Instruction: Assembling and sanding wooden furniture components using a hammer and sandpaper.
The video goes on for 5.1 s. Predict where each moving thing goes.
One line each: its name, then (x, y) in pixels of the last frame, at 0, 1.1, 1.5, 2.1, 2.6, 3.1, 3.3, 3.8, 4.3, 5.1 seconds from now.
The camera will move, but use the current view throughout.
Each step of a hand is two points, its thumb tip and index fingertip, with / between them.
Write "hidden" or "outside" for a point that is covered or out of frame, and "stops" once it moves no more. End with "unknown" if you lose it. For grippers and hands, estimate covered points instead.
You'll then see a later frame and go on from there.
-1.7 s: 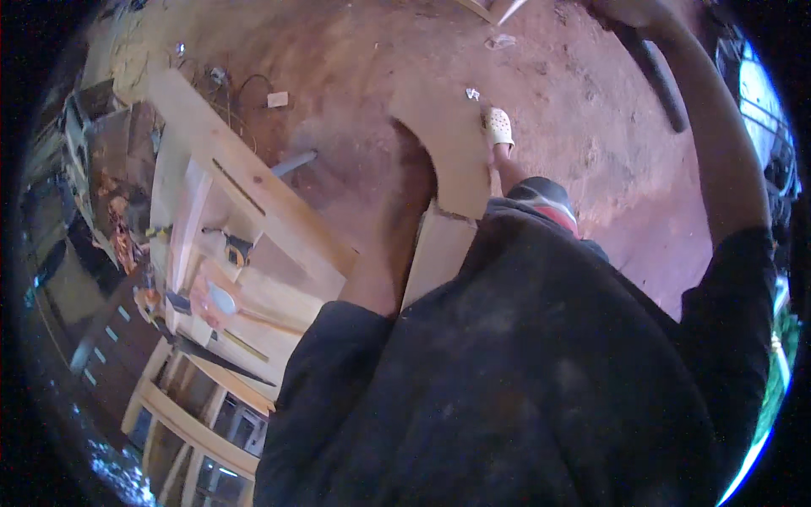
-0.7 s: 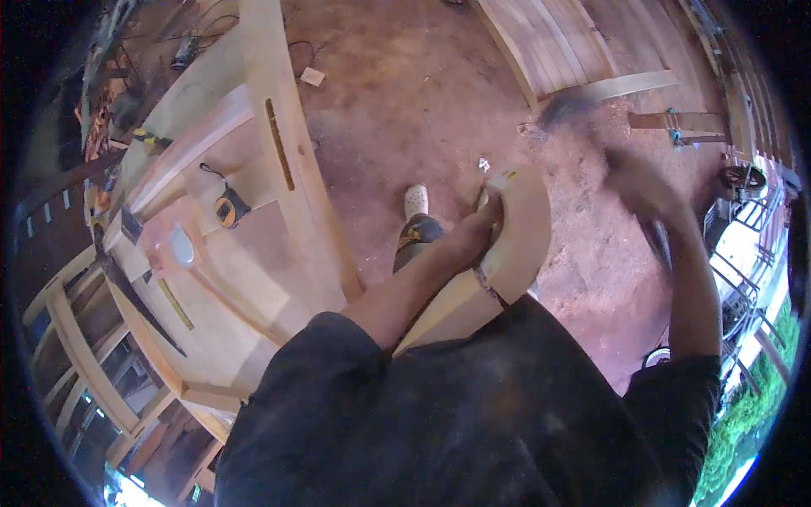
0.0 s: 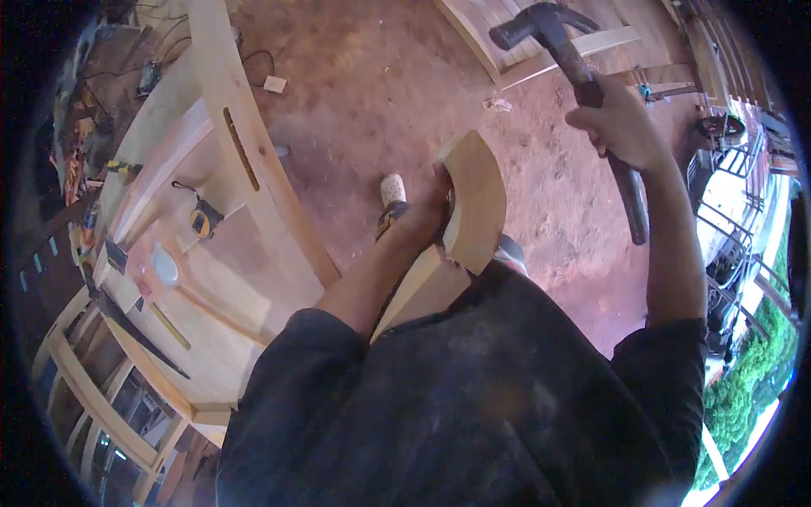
claw hammer with wooden handle: (587, 91) (626, 141) (624, 162) (583, 142) (545, 125) (584, 132) (574, 145) (572, 152) (630, 230) (598, 214)
long wooden rail with curved ends: (424, 289) (414, 290) (411, 292) (387, 284) (372, 292) (375, 294) (380, 291) (377, 289) (392, 280) (330, 336)
left hand: (454, 173)/(479, 172) (463, 216)/(471, 220) (457, 209)/(475, 203) (454, 189)/(445, 165) (452, 190)/(430, 169) (459, 202)/(436, 180) (471, 204)/(452, 179) (452, 209)/(440, 178) (467, 227)/(467, 190) (339, 246)/(324, 228)
right hand: (576, 116)/(578, 101) (601, 93)/(604, 93) (580, 105)/(575, 79) (581, 138)/(571, 121) (539, 122)/(521, 93) (550, 94)/(529, 67) (548, 80)/(536, 52) (570, 158)/(569, 113) (614, 196)/(603, 177) (603, 201)/(594, 205)

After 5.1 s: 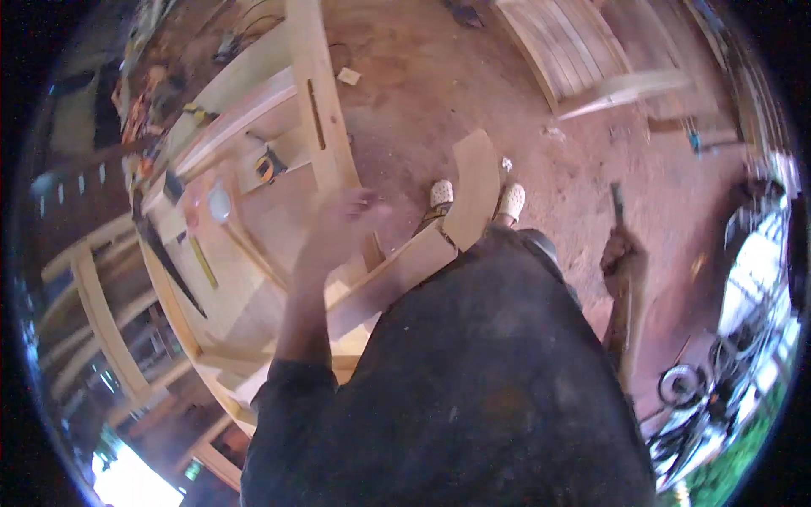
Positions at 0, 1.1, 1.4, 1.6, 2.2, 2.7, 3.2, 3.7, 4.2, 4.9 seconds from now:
claw hammer with wooden handle: (620, 234) hidden hidden hidden (532, 182) (475, 109) (466, 86) (460, 37) outside outside
long wooden rail with curved ends: (367, 294) (367, 294) (367, 294) (367, 294) (367, 286) (310, 238) (336, 235) (330, 170) (332, 71) outside
left hand: (380, 207)/(371, 193) outside/(652, 487) outside/(664, 486) outside/(637, 459) (381, 296)/(342, 290) (314, 224)/(291, 230) (256, 336)/(265, 329) (264, 328)/(255, 316) (251, 222)/(233, 202) (203, 64)/(200, 82)
right hand: (626, 223)/(617, 225) (580, 149)/(583, 157) (579, 153)/(583, 161) (578, 159)/(584, 167) (510, 152)/(503, 155) (450, 81)/(440, 87) (431, 44)/(418, 52) outside/(408, 2) outside outside

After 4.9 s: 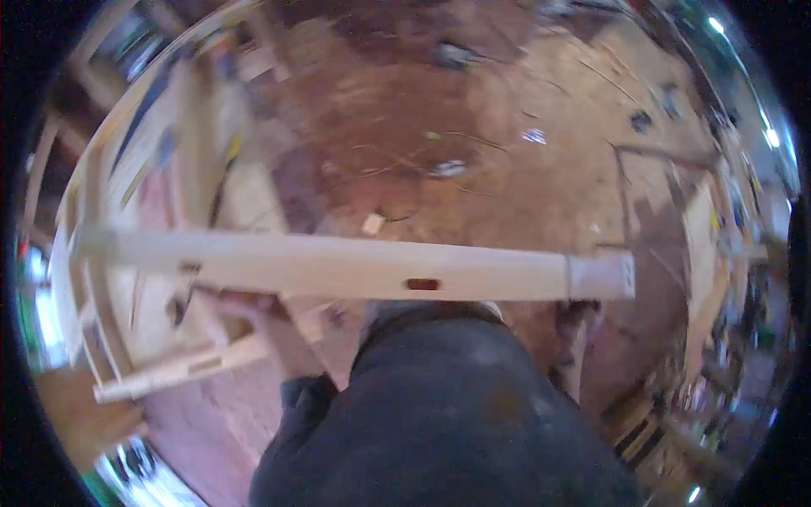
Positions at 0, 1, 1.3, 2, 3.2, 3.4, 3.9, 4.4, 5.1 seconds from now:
claw hammer with wooden handle: (575, 340) (490, 52) (435, 19) (319, 11) (315, 1) (314, 1) outside outside outside
long wooden rail with curved ends: (361, 269) (440, 135) (387, 94) (280, 49) (276, 45) (278, 46) (275, 44) (334, 79) (334, 76)
left hand: (196, 285)/(204, 243) (362, 349)/(345, 343) (373, 306)/(362, 302) (320, 196)/(324, 205) (339, 194)/(343, 203) (343, 200)/(348, 208) (335, 188)/(341, 197) stops
right hand: (594, 296)/(590, 279) (468, 32)/(454, 36) (412, 5)/(410, 13) (301, 10)/(297, 21) (298, 4)/(296, 12) (295, 4)/(294, 12) (298, 4)/(297, 13) outside outside

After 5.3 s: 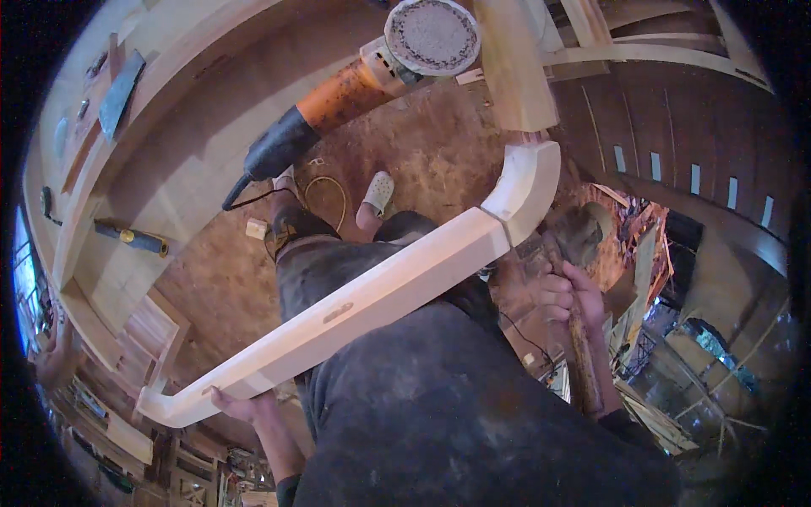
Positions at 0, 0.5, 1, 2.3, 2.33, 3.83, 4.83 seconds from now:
claw hammer with wooden handle: (566, 302) (561, 303) (573, 300) (552, 321) (553, 319) (580, 309) (532, 263)
long wooden rail with curved ends: (355, 308) (356, 308) (354, 302) (339, 289) (340, 289) (343, 282) (303, 304)
left hand: (211, 385)/(219, 362) (213, 386)/(222, 360) (211, 385)/(221, 359) (204, 379)/(213, 353) (204, 379)/(214, 353) (201, 375)/(212, 350) (199, 359)/(212, 341)
right hand: (568, 268)/(565, 279) (560, 271)/(548, 277) (577, 275)/(561, 277) (555, 287)/(542, 285) (555, 288)/(543, 286) (591, 267)/(578, 263) (532, 221)/(514, 225)

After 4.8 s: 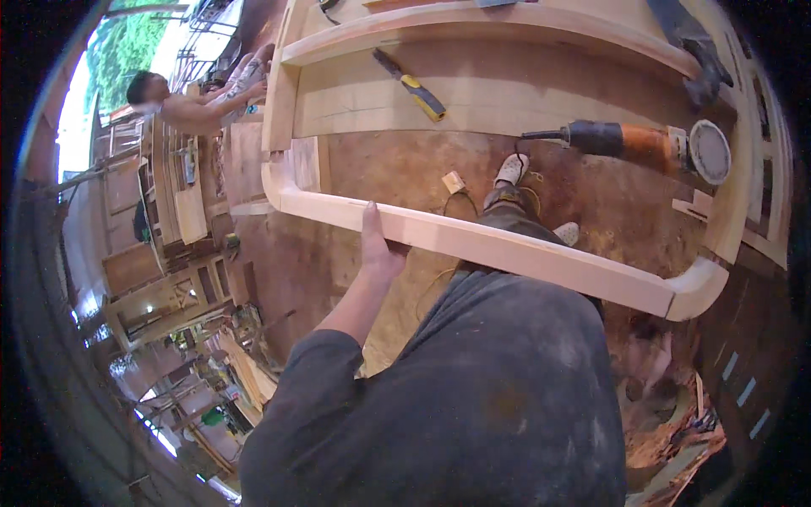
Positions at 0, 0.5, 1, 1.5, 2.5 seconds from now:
claw hammer with wooden handle: (646, 355) (634, 357) (622, 366) (595, 391) (604, 380)
long wooden rail with curved ends: (482, 245) (484, 244) (560, 259) (555, 265) (554, 257)
left hand: (367, 202)/(384, 204) (396, 222)/(394, 239) (571, 271)/(564, 257) (582, 277)/(561, 271) (585, 270)/(563, 267)
right hand: (668, 324)/(657, 315) (658, 312)/(647, 302) (653, 349)/(644, 339) (626, 385)/(619, 380) (644, 379)/(636, 369)

